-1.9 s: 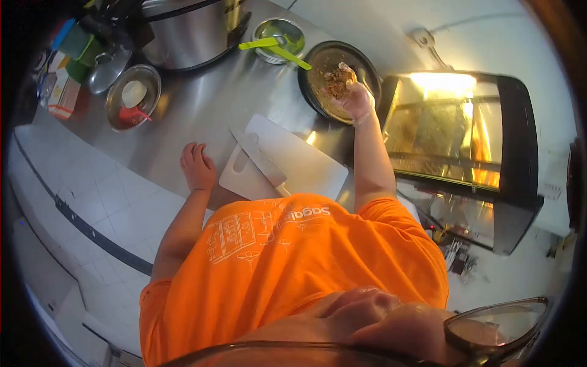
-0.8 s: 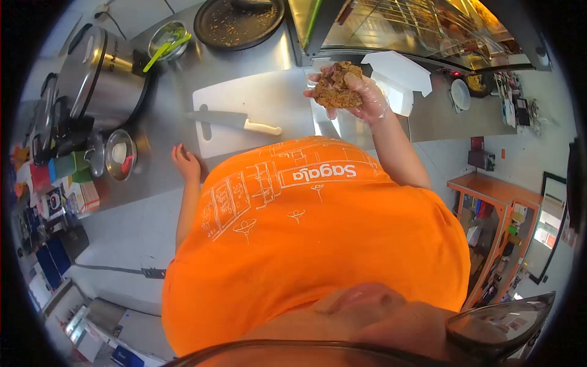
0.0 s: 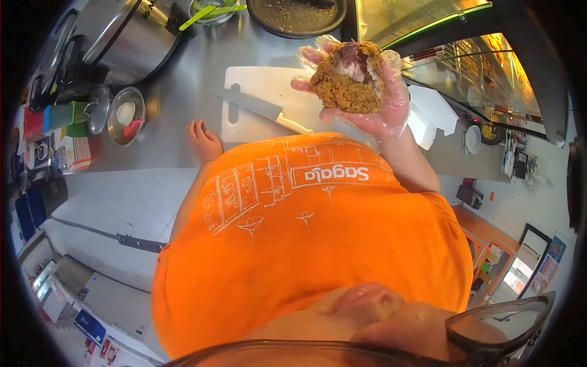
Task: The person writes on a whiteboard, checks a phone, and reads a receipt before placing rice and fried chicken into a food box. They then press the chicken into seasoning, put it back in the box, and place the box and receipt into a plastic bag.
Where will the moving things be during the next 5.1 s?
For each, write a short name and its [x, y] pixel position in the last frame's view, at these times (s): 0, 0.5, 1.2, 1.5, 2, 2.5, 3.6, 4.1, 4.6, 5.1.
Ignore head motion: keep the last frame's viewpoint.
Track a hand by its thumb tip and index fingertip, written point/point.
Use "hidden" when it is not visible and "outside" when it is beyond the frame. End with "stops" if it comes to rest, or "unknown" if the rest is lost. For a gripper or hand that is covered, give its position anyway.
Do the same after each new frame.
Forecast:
fried chicken piece with exposed meat: [349, 77] [351, 75] [304, 20] [293, 10] [293, 10] [281, 6] [458, 233] [475, 206] [473, 138] [474, 140]
left hand: [207, 132]/[201, 121] [208, 131]/[201, 120] [206, 132]/[200, 121] [205, 131]/[200, 120] [209, 143]/[199, 134] [205, 136]/[195, 127] [216, 157]/[204, 153] [344, 143]/[350, 128] [388, 142]/[396, 127] [383, 195]/[381, 186]
right hand: [392, 55]/[328, 40] [391, 48]/[321, 34] [296, 2]/outside [307, 66]/[311, 49] [370, 110]/[366, 102] [276, 12]/outside [473, 244]/[471, 227] [485, 212]/[484, 205] [477, 135]/[479, 136] [539, 112]/[539, 108]

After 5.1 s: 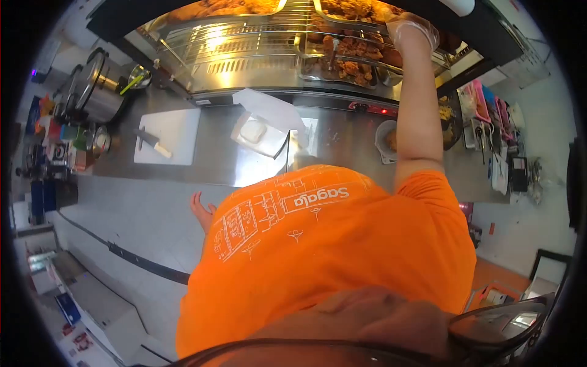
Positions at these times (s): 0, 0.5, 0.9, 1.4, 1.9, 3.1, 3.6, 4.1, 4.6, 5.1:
golden fried chicken piece: hidden hidden hidden [232, 99] [150, 78] [158, 69] [158, 69] [158, 69] [166, 61] [156, 112]
black stone pestle: [181, 56] [181, 56] [181, 56] [181, 56] [181, 56] [144, 55] [143, 52] [164, 50] [152, 58] [137, 68]
left hand: [209, 204]/[200, 192] [201, 215]/[191, 204] [184, 206]/[175, 194] [130, 164]/[126, 157] [126, 159]/[122, 156] stops
right hand: [392, 5]/[402, 3] outside [374, 1]/outside [235, 100]/[240, 89] [149, 82]/[153, 75] [143, 61]/[155, 56] [142, 56]/[153, 56] [164, 55]/[171, 40] [163, 58]/[166, 51] [152, 111]/[154, 99]

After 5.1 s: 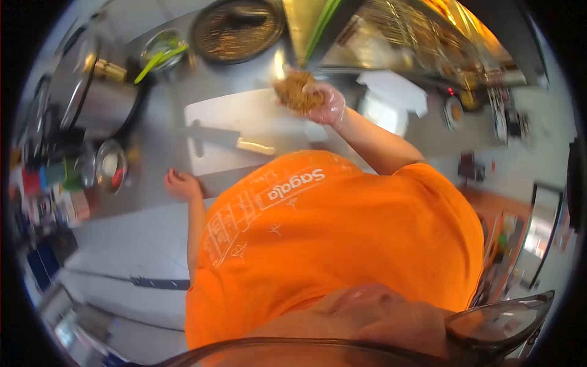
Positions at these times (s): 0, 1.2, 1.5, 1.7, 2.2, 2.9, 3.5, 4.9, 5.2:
golden fried chicken piece: [297, 92] [394, 120] [394, 120] [394, 120] [394, 120] [394, 120] [381, 125] [476, 194] [480, 150]
red and white cardboard food box: [390, 106] [390, 106] [390, 106] [390, 106] [390, 106] [390, 106] [370, 117] [482, 186] [481, 144]
white paper receipt: hidden hidden hidden hidden hidden hidden hidden [519, 138] [529, 130]
sliding glass door of food warmer: hidden [444, 44] [435, 36] [441, 42] [452, 51] [460, 47] stops
left hand: [180, 174]/[171, 169] [318, 171]/[310, 158] [335, 169]/[328, 155] [335, 174]/[328, 161] [356, 167]/[353, 153] [330, 136]/[328, 133] [249, 40]/[232, 28] [515, 141]/[522, 133] [525, 135]/[530, 127]
right hand: [310, 90]/[292, 71] [487, 77]/[489, 74] [471, 73]/[473, 78] [476, 74]/[478, 80] [493, 84]/[494, 87] [415, 146]/[400, 142] [395, 116]/[391, 121] [481, 199]/[476, 199] [488, 150]/[484, 149]

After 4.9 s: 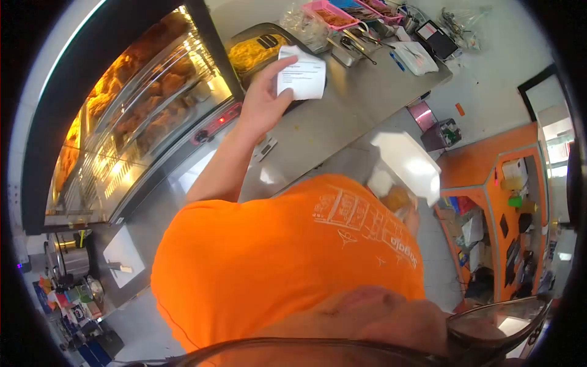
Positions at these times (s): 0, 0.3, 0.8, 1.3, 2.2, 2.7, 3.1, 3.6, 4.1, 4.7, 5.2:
golden fried chicken piece: [395, 199] [364, 131] [336, 108] stops
red and white cardboard food box: [398, 181] [354, 121] [339, 101] stops
white paper receipt: [302, 74] [329, 29] [326, 13] [348, 11] [372, 35] [382, 89] [369, 95] stops
orange sauce packet: hidden hidden hidden hidden [360, 29] [326, 108] stops
blue ballpoint pen: [397, 61] [397, 61] [397, 61] [397, 61] [397, 61] [397, 61] [394, 67] [382, 94] [385, 96] [386, 99] [376, 92]
left hand: [291, 94]/[296, 60] [326, 48]/[324, 16] [332, 24]/[327, 5] [359, 18]/[347, 5] [387, 47]/[376, 29] [389, 96]/[383, 84] [374, 103]/[367, 94] stops
right hand: [410, 201]/[405, 201] [376, 119]/[377, 120] [398, 58]/[389, 66] [348, 16]/[346, 16] [370, 20]/[366, 21] [386, 84]/[386, 84] [395, 71]/[395, 74] [372, 98]/[373, 95] [375, 99]/[377, 96] [376, 101]/[378, 98] [375, 99]/[372, 92]

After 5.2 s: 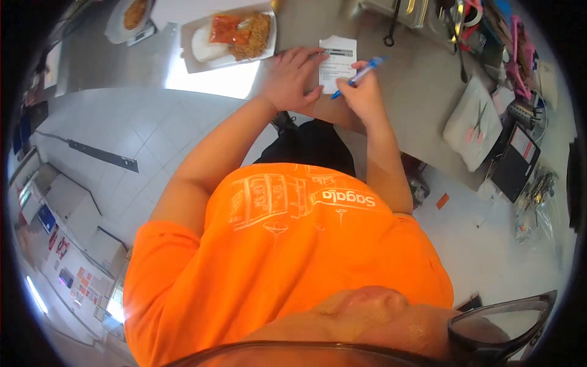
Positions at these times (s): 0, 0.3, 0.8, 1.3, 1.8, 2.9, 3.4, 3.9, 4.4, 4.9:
red and white cardboard food box: [227, 39] [227, 39] [199, 34] [234, 39] [228, 39] [231, 52] [232, 35] [235, 34] [230, 27] [228, 30]
blue ballpoint pen: [358, 77] [343, 58] [344, 61] stops
left hand: [317, 86]/[326, 56] [305, 50]/[309, 9] [136, 8]/[133, 0] [206, 44]/[201, 46] [193, 34]/[193, 45] [211, 83]/[220, 44] [227, 68]/[217, 34] [227, 67]/[218, 33] [233, 60]/[223, 28] [224, 69]/[229, 52]
right hand: [339, 82]/[353, 71] [333, 84]/[352, 68] [256, 1]/outside [259, 26]/[282, 21] [267, 28]/[264, 34] [247, 74]/[231, 55] [485, 57]/[475, 53] [449, 50]/[446, 49] [313, 80]/[304, 84] [251, 56]/[264, 55]

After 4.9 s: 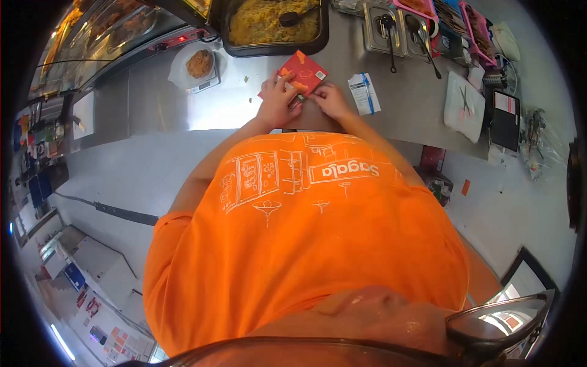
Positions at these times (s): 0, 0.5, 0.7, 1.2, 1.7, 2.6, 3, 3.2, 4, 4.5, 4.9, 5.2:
red and white cardboard food box: [298, 77] [296, 80] [296, 80] [296, 80] [296, 80] [292, 78] [285, 84] [282, 82] [292, 83] [303, 85] stops
white paper receipt: [364, 94] [364, 94] [364, 94] [367, 95] [315, 69] [291, 88] stops
left hand: [299, 105]/[303, 92] [345, 96]/[352, 77] [360, 91]/[358, 66] [358, 89]/[355, 83] [312, 74]/[302, 59] [285, 100]/[287, 87] [286, 103]/[276, 80] [288, 103]/[274, 80] [280, 106]/[276, 102] [390, 112]/[396, 106] [380, 121]/[380, 111] [390, 120]/[390, 111]
right hand: [310, 96]/[317, 95] [460, 87]/[459, 85] [438, 47]/[435, 49] [433, 57]/[431, 57] [436, 43]/[439, 48] [317, 94]/[324, 89] [315, 74]/[323, 63] [288, 87]/[298, 92] [373, 106]/[381, 94] [499, 128]/[507, 128] [496, 115]/[505, 109] [497, 109]/[506, 105]

